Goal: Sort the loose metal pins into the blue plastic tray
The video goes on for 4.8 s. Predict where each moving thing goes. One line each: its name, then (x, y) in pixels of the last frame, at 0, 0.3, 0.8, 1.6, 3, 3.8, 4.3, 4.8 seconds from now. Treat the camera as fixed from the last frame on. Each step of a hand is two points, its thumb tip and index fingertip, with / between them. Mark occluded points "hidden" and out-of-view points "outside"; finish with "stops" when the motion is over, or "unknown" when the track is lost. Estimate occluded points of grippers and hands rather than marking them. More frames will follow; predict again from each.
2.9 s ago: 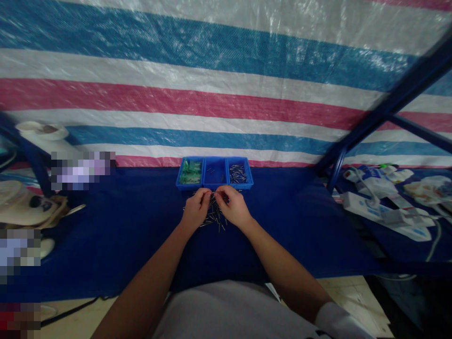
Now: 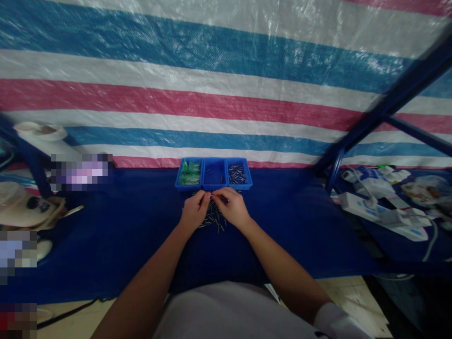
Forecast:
left hand: (210, 194)/(209, 201) (211, 198)/(213, 195) (212, 197)/(212, 194) (212, 196)/(213, 200) (209, 195)/(211, 192) stops
right hand: (215, 197)/(211, 196) (215, 195)/(212, 196) (214, 194)/(213, 194) (216, 192)/(217, 203) (217, 193)/(213, 193) (220, 201)/(214, 198) stops

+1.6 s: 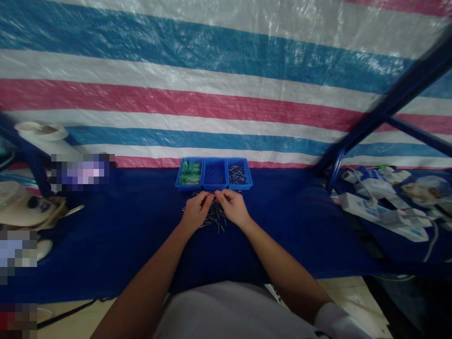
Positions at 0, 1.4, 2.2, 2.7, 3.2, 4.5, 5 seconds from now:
right hand: (217, 192)/(217, 203) (218, 193)/(214, 193) (220, 200)/(215, 198) (221, 201)/(215, 200) (220, 202)/(215, 199) (216, 195)/(215, 188) (218, 192)/(216, 190)

